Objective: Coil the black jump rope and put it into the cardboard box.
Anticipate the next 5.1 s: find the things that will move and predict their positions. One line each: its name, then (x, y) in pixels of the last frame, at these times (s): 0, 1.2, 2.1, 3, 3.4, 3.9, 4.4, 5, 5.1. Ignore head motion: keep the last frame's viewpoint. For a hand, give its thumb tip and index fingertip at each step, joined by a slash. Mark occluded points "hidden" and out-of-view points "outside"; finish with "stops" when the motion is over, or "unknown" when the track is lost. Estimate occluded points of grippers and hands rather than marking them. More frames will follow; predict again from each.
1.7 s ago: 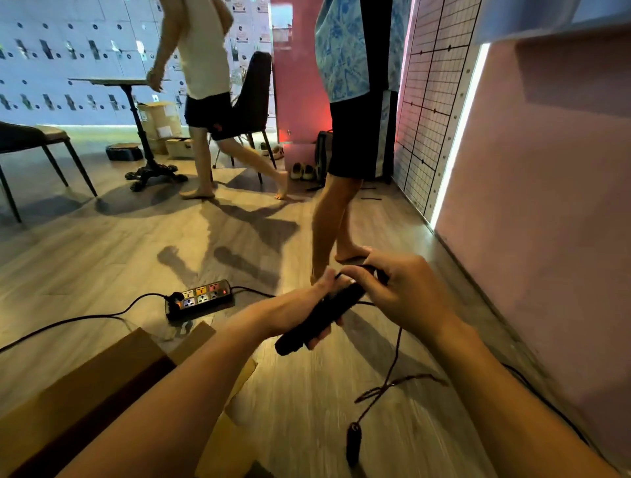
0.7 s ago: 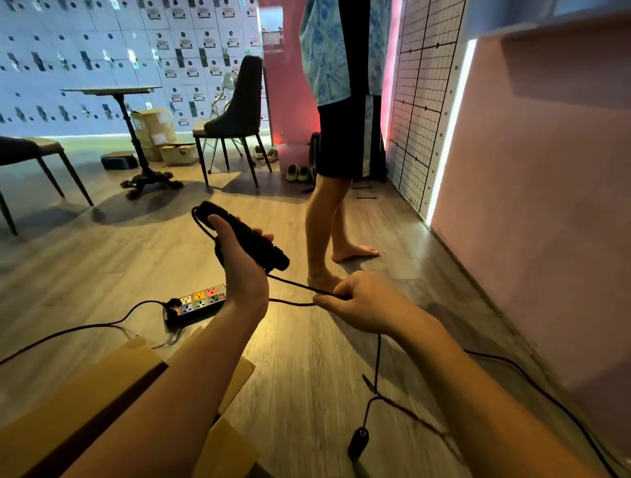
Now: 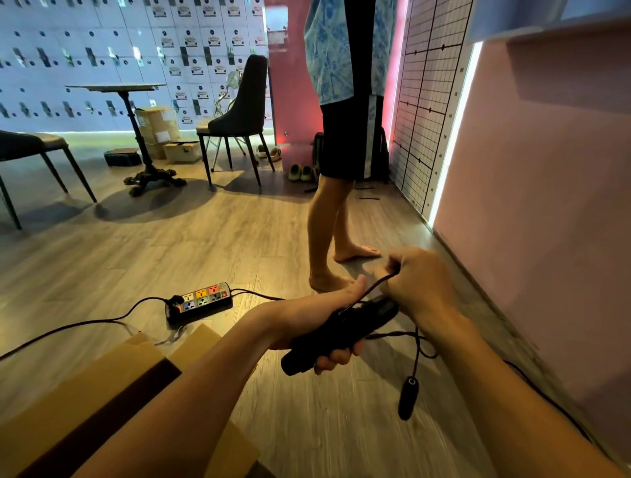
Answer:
black jump rope: (340, 333) (259, 244) (291, 305) (265, 241) (304, 329) (299, 322) (275, 254) (230, 249) (223, 248)
left hand: (365, 277)/(357, 348) (242, 216)/(272, 225) (317, 269)/(307, 313) (273, 228)/(281, 243) (344, 294)/(322, 336) (335, 286)/(318, 335) (268, 211)/(291, 241) (206, 227)/(228, 224) (201, 226)/(224, 223)
right hand: (382, 275)/(386, 282) (330, 302)/(344, 329) (398, 261)/(398, 289) (344, 249)/(308, 299) (353, 256)/(333, 275) (339, 280)/(343, 279) (370, 248)/(368, 263) (363, 265)/(364, 282) (368, 259)/(371, 284)

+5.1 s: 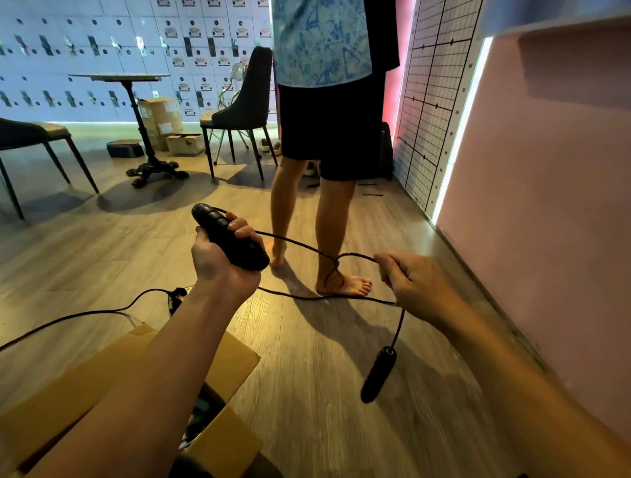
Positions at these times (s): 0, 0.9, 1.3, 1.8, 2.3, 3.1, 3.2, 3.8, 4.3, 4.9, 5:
black jump rope: (233, 239) (219, 265) (340, 326) (262, 225) (260, 248) (320, 269) (307, 260) (297, 278) (298, 244) (269, 240) (257, 239)
left hand: (210, 218)/(234, 215) (229, 241)/(243, 264) (356, 275)/(354, 336) (235, 210)/(264, 204) (268, 235)/(279, 254) (330, 224)/(343, 270) (314, 216)/(330, 255) (286, 214)/(306, 244) (280, 210)/(305, 242) (255, 216)/(275, 249) (248, 217)/(272, 248)
right hand: (378, 254)/(380, 279) (401, 234)/(403, 261) (450, 217)/(442, 244) (353, 278)/(366, 301) (329, 289)/(349, 307) (353, 262)/(349, 279) (346, 276)/(339, 254) (345, 336)/(309, 292) (350, 241)/(319, 246) (300, 224)/(282, 249) (286, 228)/(275, 254)

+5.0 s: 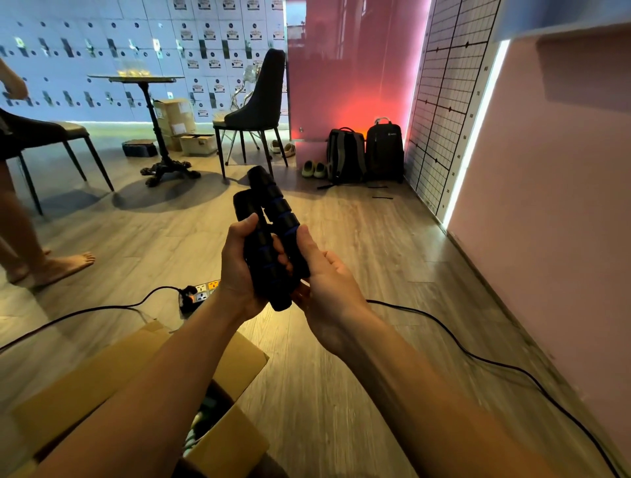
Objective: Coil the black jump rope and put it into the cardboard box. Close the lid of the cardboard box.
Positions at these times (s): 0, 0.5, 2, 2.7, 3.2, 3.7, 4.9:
black jump rope: (270, 239) (224, 277) (158, 439) (220, 387) (220, 387) (220, 387) hidden
cardboard box with flaps: (158, 409) (158, 409) (158, 409) (105, 439) (177, 392) (187, 387) (176, 368)
left hand: (263, 217)/(286, 248) (211, 255)/(227, 290) (156, 442)/(136, 447) outside (146, 413)/(143, 389) (100, 411)/(89, 419) (136, 405)/(154, 425)
right hand: (301, 230)/(289, 255) (225, 281)/(244, 292) (158, 441)/(177, 435) (203, 421)/(203, 403) (256, 392)/(260, 381) (295, 350)/(327, 332) (261, 347)/(266, 356)

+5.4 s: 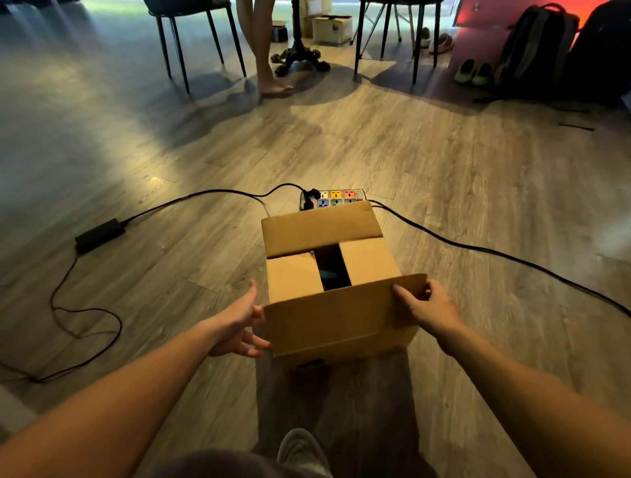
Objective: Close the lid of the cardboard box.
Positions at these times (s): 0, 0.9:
left hand: (256, 282)/(278, 318) (250, 227)/(270, 238)
right hand: (394, 286)/(412, 283) (376, 308)/(395, 289)

